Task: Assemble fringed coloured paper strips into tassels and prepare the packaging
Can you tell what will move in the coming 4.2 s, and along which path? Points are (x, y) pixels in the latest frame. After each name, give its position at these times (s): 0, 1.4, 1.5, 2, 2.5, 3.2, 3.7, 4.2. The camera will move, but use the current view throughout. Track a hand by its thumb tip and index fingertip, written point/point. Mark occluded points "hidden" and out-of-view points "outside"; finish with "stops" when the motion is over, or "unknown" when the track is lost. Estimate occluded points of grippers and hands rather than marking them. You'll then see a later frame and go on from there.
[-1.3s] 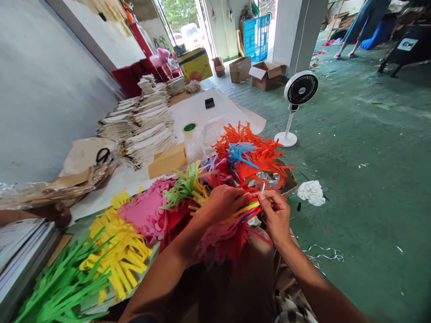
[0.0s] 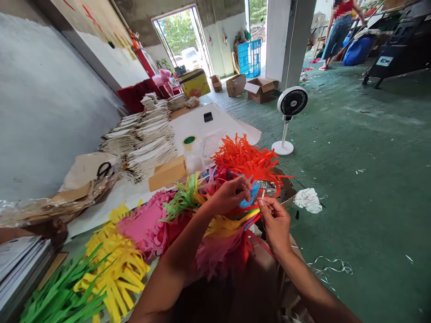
multicoloured paper tassel bunch on string: (229, 238) (230, 240) (230, 241) (229, 242) (226, 248) stops
left hand: (253, 192)/(251, 192) (252, 202)/(251, 199) (252, 203)/(249, 200) (252, 204)/(245, 201) (246, 189)/(242, 201) (251, 198)/(246, 198) stops
right hand: (259, 201)/(257, 202) (253, 201)/(254, 200) (252, 201)/(253, 201) (253, 201)/(255, 202) (249, 204)/(248, 208) (247, 204)/(247, 210) (247, 202)/(250, 211) (249, 202)/(251, 212)

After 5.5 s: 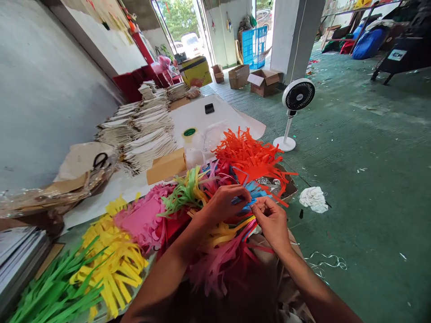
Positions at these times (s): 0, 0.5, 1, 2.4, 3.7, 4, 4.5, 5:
left hand: (246, 201)/(250, 204) (250, 203)/(253, 205) (251, 199)/(251, 201) (247, 203)/(251, 202) (244, 199)/(247, 201) (247, 197)/(248, 200) (247, 197)/(248, 199) (257, 209)/(258, 199)
right hand: (251, 203)/(253, 208) (251, 206)/(253, 212) (251, 205)/(253, 211) (250, 205)/(252, 213) (250, 205)/(249, 205) (254, 203)/(254, 197) (257, 201)/(252, 200) (258, 201)/(257, 204)

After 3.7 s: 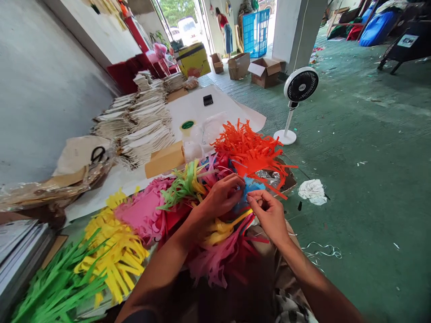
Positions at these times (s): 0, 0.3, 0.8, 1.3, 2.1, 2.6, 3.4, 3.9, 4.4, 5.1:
multicoloured paper tassel bunch on string: (226, 240) (226, 238) (226, 238) (228, 241) (248, 245) (241, 241) stops
blue fringed paper strip: (249, 191) (248, 191) (248, 191) (250, 196) (226, 221) (219, 221) (222, 220) (221, 219) (219, 219) (219, 217)
dark red fringed paper strip: hidden hidden hidden hidden (228, 182) (233, 184) (241, 185) (241, 186) (236, 193) (239, 190)
left hand: (243, 192)/(245, 194) (245, 190)/(246, 192) (245, 189)/(246, 192) (255, 202)/(257, 192) (218, 227)/(207, 232) (236, 184)/(237, 187) (251, 191)/(250, 187) (250, 191)/(247, 188) (247, 181)/(242, 188) (248, 179)/(242, 188)
right hand: (248, 197)/(248, 198) (252, 195)/(252, 189) (255, 194)/(250, 193) (256, 193)/(256, 196) (262, 191)/(263, 194) (255, 189)/(256, 194) (253, 190)/(251, 191) (251, 190)/(250, 192) (250, 191)/(249, 193) (248, 193)/(248, 195)

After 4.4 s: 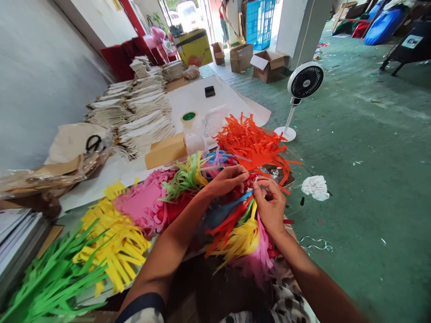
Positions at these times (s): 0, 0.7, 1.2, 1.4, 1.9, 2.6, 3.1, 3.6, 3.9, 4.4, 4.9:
blue fringed paper strip: (224, 212) (222, 209) (221, 211) (221, 211) (223, 208) (222, 209) (220, 210) (220, 210) (222, 209) (229, 203) (253, 196)
dark red fringed paper strip: (241, 187) (244, 184) (244, 185) (243, 184) (247, 185) (243, 187) (241, 188) (244, 188) (246, 187) (247, 185) (255, 186)
left hand: (254, 175)/(247, 182) (255, 172)/(247, 182) (255, 172)/(247, 179) (254, 170)/(248, 175) (255, 179)/(251, 182) (254, 177)/(247, 184) (255, 177)/(245, 185) (257, 179)/(252, 183) (256, 172)/(250, 176) (255, 171)/(257, 173) (260, 201)/(256, 190)
right hand: (255, 185)/(254, 188) (253, 187)/(252, 189) (252, 186)/(250, 189) (253, 186)/(252, 188) (255, 185)/(254, 186) (254, 185)/(253, 187) (250, 188)/(250, 190) (252, 186)/(251, 190) (253, 186)/(253, 187) (257, 182)/(257, 183) (271, 184)/(272, 187)

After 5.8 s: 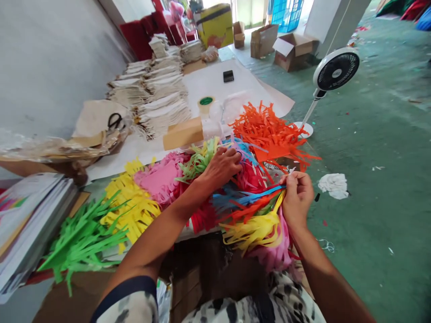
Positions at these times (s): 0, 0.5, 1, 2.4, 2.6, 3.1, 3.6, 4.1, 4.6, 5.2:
blue fringed paper strip: (236, 198) (233, 199) (235, 197) (248, 192) (247, 194) (247, 194) (247, 195) (248, 194) (248, 196) (236, 199)
pink fringed paper strip: (232, 153) (231, 149) (249, 165) (270, 171) (268, 171) (267, 173) (268, 174) (272, 171) (271, 176) (256, 180)
left hand: (240, 170)/(238, 173) (234, 138)/(234, 138) (271, 144)/(265, 146) (273, 169)/(269, 168) (273, 168)/(267, 169) (273, 164)/(267, 165) (275, 164)/(267, 173) (281, 163)/(278, 160) (277, 159)/(274, 162) (260, 172)/(261, 175)
right hand: (289, 174)/(288, 179) (287, 172)/(286, 178) (287, 171)/(284, 176) (278, 170)/(276, 173) (276, 171)/(275, 174) (275, 173)/(275, 177) (275, 172)/(273, 176) (275, 171)/(273, 175) (283, 170)/(277, 170) (285, 171)/(284, 173)

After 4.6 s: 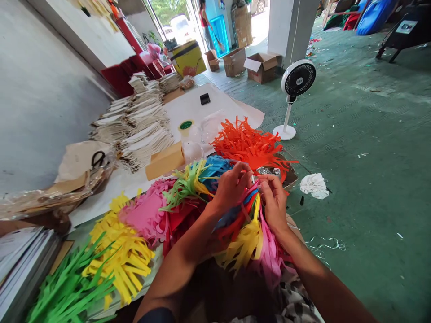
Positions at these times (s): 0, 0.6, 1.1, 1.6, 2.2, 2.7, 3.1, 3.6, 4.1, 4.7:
blue fringed paper strip: (232, 215) (221, 220) (223, 218) (223, 216) (230, 217) stops
pink fringed paper strip: (252, 189) (237, 197) (230, 194) (229, 193) (247, 194) (245, 194) hidden hidden hidden hidden
yellow fringed paper strip: (201, 180) (201, 180) (195, 174) (194, 172) (254, 179) (251, 179) (252, 179) (251, 178) (251, 179) (252, 181)
left hand: (252, 173)/(252, 176) (238, 188)/(242, 191) (213, 191)/(212, 194) (203, 160)/(199, 156) (254, 185)/(251, 184) (253, 184)/(247, 183) (249, 183)/(248, 183) stops
right hand: (260, 183)/(256, 182) (261, 184)/(263, 185) (259, 184)/(260, 184) (258, 183)/(259, 183) (256, 183)/(254, 185) (255, 183)/(253, 185) (255, 183)/(253, 185) (254, 186)/(255, 193) stops

